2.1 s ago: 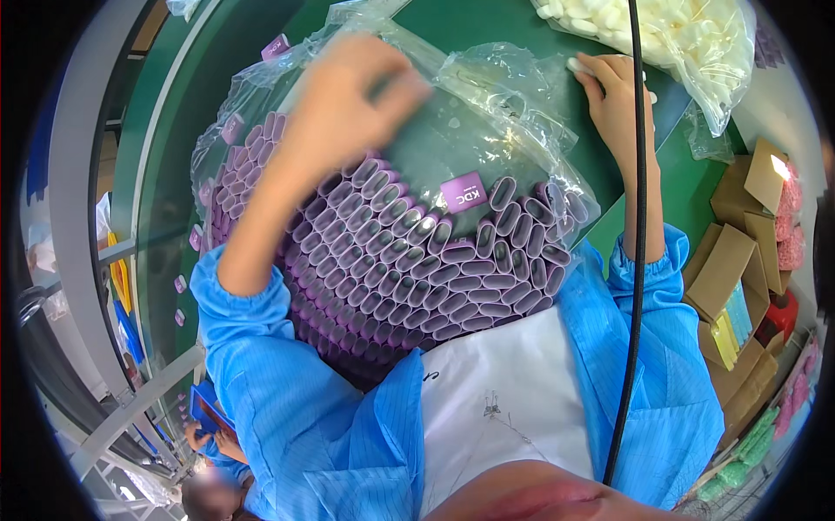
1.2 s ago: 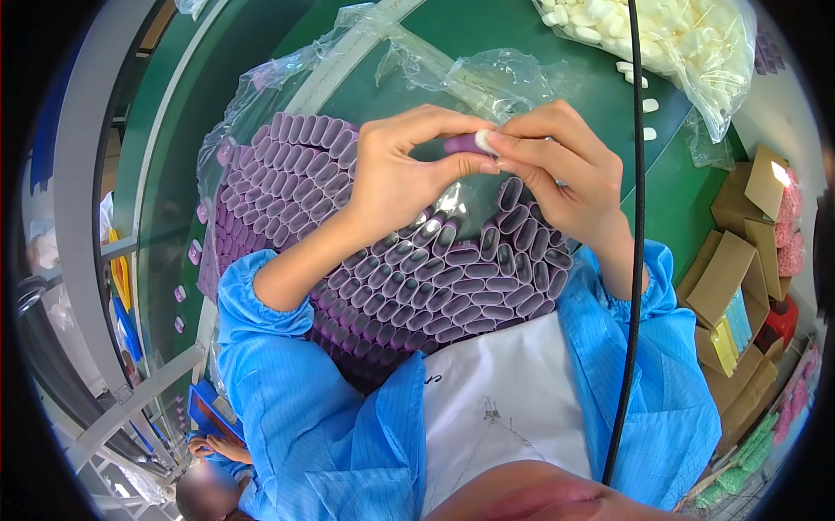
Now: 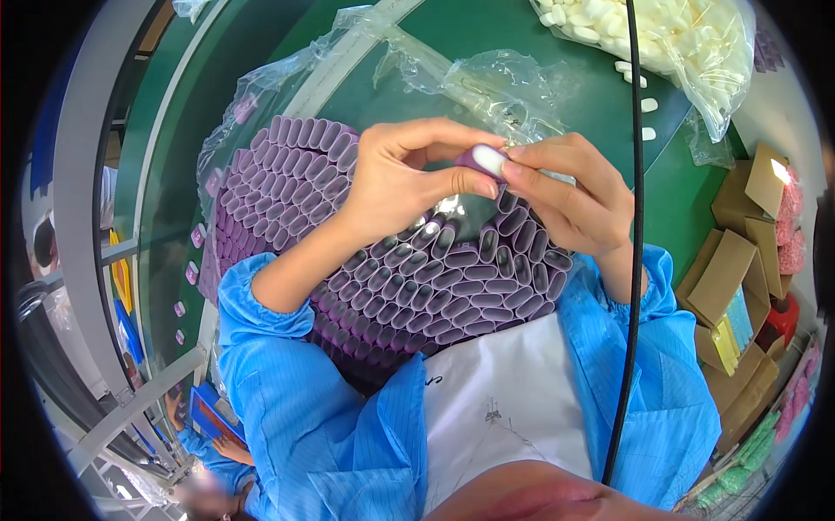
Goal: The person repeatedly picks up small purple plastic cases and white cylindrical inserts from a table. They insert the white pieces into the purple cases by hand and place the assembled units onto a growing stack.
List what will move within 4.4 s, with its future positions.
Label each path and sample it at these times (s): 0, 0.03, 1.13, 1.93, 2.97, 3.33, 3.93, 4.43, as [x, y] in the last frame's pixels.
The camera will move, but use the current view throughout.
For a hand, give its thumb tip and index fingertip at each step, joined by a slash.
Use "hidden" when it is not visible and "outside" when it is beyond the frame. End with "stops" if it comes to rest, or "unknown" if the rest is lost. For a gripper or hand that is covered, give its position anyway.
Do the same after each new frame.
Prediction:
purple plastic case: [480, 163] [480, 159] [281, 63] [281, 63] hidden hidden hidden hidden
purple plastic case: hidden hidden [492, 160] [487, 162] [293, 25] [285, 38] [264, 76] [264, 76]
purple plastic case: hidden hidden hidden hidden hidden hidden [494, 143] [514, 146]
white insert: [647, 134] [647, 134] [564, 121] [513, 149] hidden hidden hidden hidden
white insert: [648, 106] [648, 106] [648, 106] [648, 106] [633, 103] [630, 103] [571, 121] [547, 144]
left hand: [484, 184]/[494, 137] [480, 178]/[489, 132] [478, 159]/[482, 133] [478, 165]/[490, 131] [281, 21]/[285, 15] [292, 28]/[277, 16] [484, 158]/[488, 128] [495, 163]/[510, 126]
right hand: [513, 183]/[511, 161] [517, 179]/[516, 157] [571, 134]/[573, 114] [519, 166]/[527, 146] [632, 116]/[628, 104] [636, 110]/[639, 101] [583, 136]/[586, 115] [550, 155]/[552, 136]

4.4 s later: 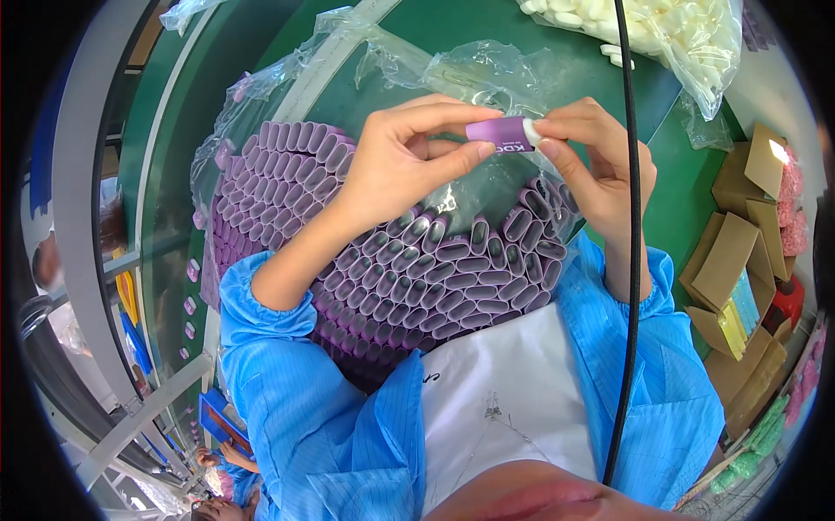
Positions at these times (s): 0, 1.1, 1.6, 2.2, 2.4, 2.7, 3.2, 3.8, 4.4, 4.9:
purple plastic case: [500, 135] [280, 18] [476, 116] [232, 62] [238, 75] stops
purple plastic case: hidden hidden hidden [514, 224] [514, 224] [514, 224] [516, 202] [484, 126] [484, 137] [492, 147]
white insert: [532, 132] hidden [498, 122] hidden hidden hidden hidden hidden hidden hidden
white insert: hidden hidden hidden hidden [608, 61] [611, 65] [601, 79] [515, 115] [497, 121] [503, 136]
left hand: [482, 153]/[495, 116] [273, 27]/[280, 12] [455, 111]/[476, 86] [226, 61]/[230, 54] [230, 60]/[227, 49] [513, 193]/[523, 175] [505, 211]/[507, 200] [471, 144]/[484, 103] [475, 153]/[487, 112] [475, 163]/[487, 122]
right hand: [537, 142]/[537, 123] [639, 77]/[634, 62] [498, 101]/[479, 81] [616, 58]/[617, 49] [616, 66]/[620, 59] [614, 71]/[617, 64] [608, 85]/[612, 80] [524, 129]/[525, 111] [515, 139]/[510, 120] [519, 158]/[520, 131]

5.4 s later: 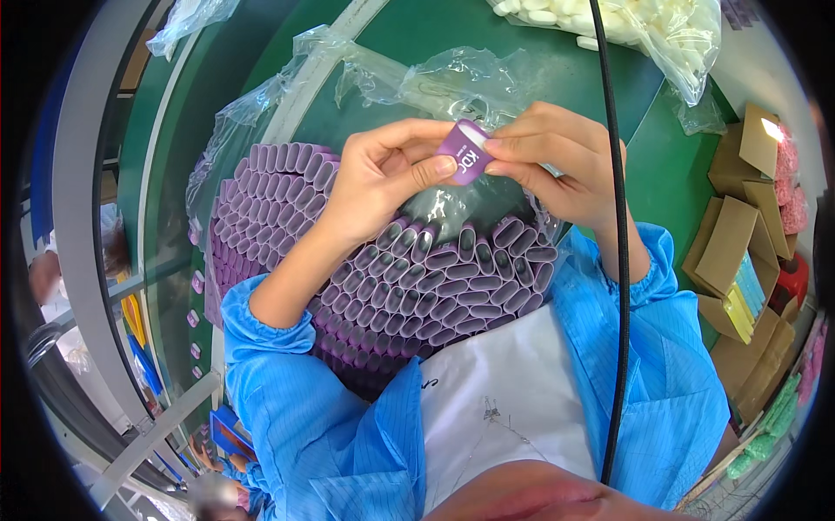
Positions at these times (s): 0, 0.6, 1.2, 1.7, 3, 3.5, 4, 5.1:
purple plastic case: [463, 152] [243, 94] [243, 94] [243, 94] hidden hidden hidden hidden
purple plastic case: hidden hidden [509, 209] [488, 169] [453, 126] [454, 133] [313, 30] [238, 102]
white insert: [587, 43] [581, 46] [580, 45] [575, 45] [480, 111] [473, 114] hidden hidden
left hand: [448, 159]/[456, 125] [238, 71]/[231, 63] [499, 204]/[497, 179] [480, 173]/[503, 130] [450, 138]/[443, 102] [448, 143]/[442, 104] [303, 34]/[301, 24] [468, 169]/[473, 133]
right hand: [491, 168]/[493, 140] [582, 50]/[590, 40] [579, 49]/[582, 39] [573, 50]/[579, 40] [497, 127]/[486, 104] [485, 147]/[477, 110] [571, 67]/[575, 41] [531, 128]/[529, 96]

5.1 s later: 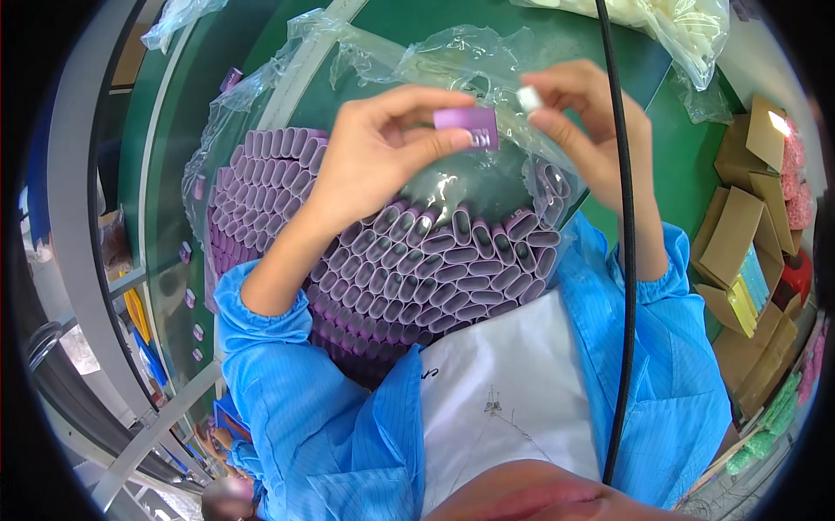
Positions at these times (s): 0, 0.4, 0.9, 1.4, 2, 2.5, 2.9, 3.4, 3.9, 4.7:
purple plastic case: [466, 129] [456, 119] [459, 123] [448, 117] [237, 47] [237, 80] stops
purple plastic case: hidden hidden hidden hidden hidden hidden [524, 168] [449, 107] [452, 113] [457, 122]
white insert: [530, 99] [499, 108] [500, 110] [496, 112] hidden hidden hidden hidden hidden hidden
white insert: hidden hidden hidden hidden hidden hidden [555, 17] [496, 112] [489, 108] hidden
left hand: [467, 150]/[473, 113] [466, 135]/[467, 92] [465, 142]/[471, 98] [456, 129]/[458, 88] [236, 48]/[233, 43] [520, 192]/[527, 172] [522, 185]/[545, 137] [449, 126]/[445, 84] [450, 132]/[446, 93] [459, 143]/[455, 98]
right hand: [533, 107]/[530, 74] [503, 125]/[505, 108] [503, 121]/[505, 110] [510, 133]/[510, 112] [583, 16]/[587, 4] [549, 4]/outside [551, 34]/[558, 22] [503, 123]/[505, 107] [498, 127]/[498, 105] [488, 143]/[492, 111]

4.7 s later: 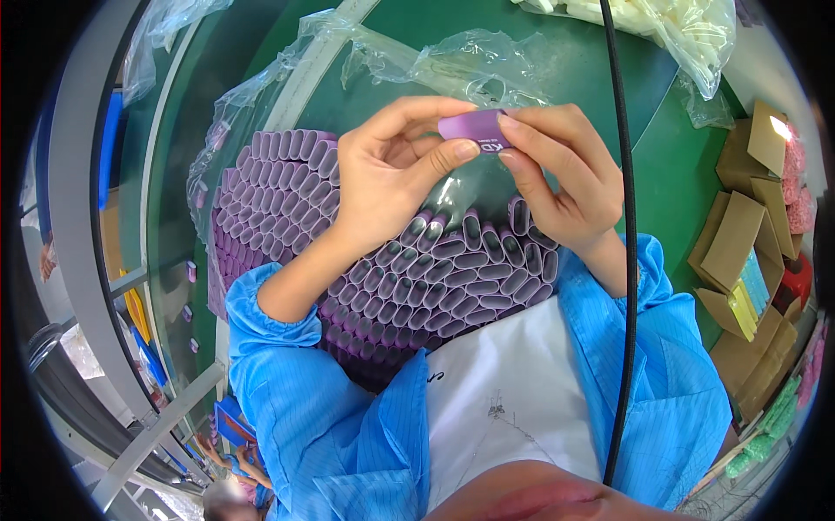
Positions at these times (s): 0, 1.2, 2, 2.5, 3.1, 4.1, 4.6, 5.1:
purple plastic case: [475, 132] [239, 98] hidden hidden hidden hidden hidden hidden
purple plastic case: [519, 216] [516, 226] [467, 113] [468, 121] [471, 123] [257, 69] stops
purple plastic case: hidden [554, 211] [554, 211] [554, 211] [554, 211] [554, 211] [497, 172] [473, 124]
left hand: [471, 150]/[467, 105] [493, 220]/[522, 208] [468, 130]/[447, 98] [468, 139]/[451, 106] [469, 142]/[449, 109] [439, 122]/[437, 100] [483, 179]/[497, 156] [453, 144]/[449, 106]
right hand: [499, 151]/[505, 120] [543, 9]/[549, 6] [501, 115]/[498, 94] [508, 129]/[511, 107] [485, 159]/[491, 101] [536, 8]/outside [542, 56]/[545, 49] [514, 123]/[513, 105]

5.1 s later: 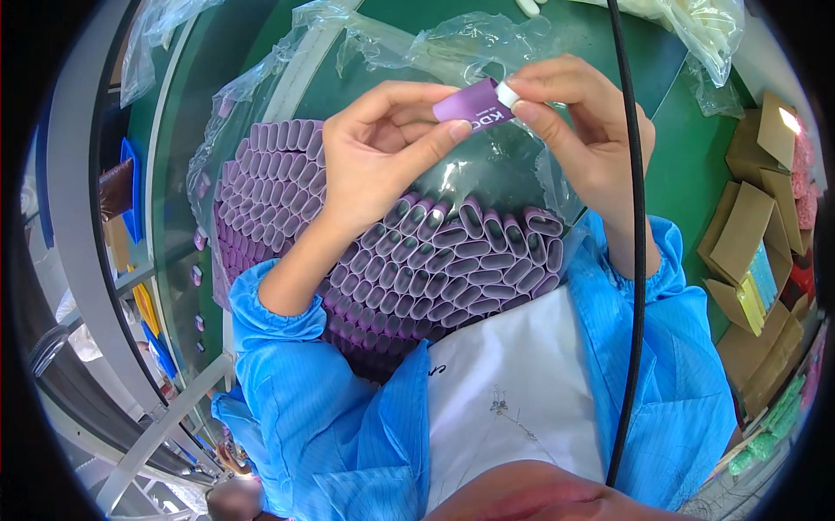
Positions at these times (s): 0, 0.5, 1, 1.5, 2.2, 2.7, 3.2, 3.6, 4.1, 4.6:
purple plastic case: [472, 108] [478, 113] [472, 123] [475, 140] [475, 130] [242, 43] [222, 80] [222, 80] hidden hidden
white insert: [508, 95] [507, 99] [501, 112] [502, 147] [494, 136] hidden hidden hidden hidden hidden
handful of white inserts: hidden hidden hidden hidden hidden outside outside [474, 10] [494, 41] [535, 53]
left hand: [453, 129]/[449, 90] [458, 138]/[458, 97] [455, 148]/[451, 108] [455, 159]/[459, 122] [455, 142]/[462, 100] [236, 49]/[235, 45] [401, 89]/[402, 62] outside outside [537, 230]/[545, 198]
right hand: [516, 107]/[514, 88] [523, 118]/[522, 95] [509, 116]/[509, 96] [510, 140]/[494, 118] [521, 114]/[510, 96] outside outside outside outside [573, 21]/[573, 13]

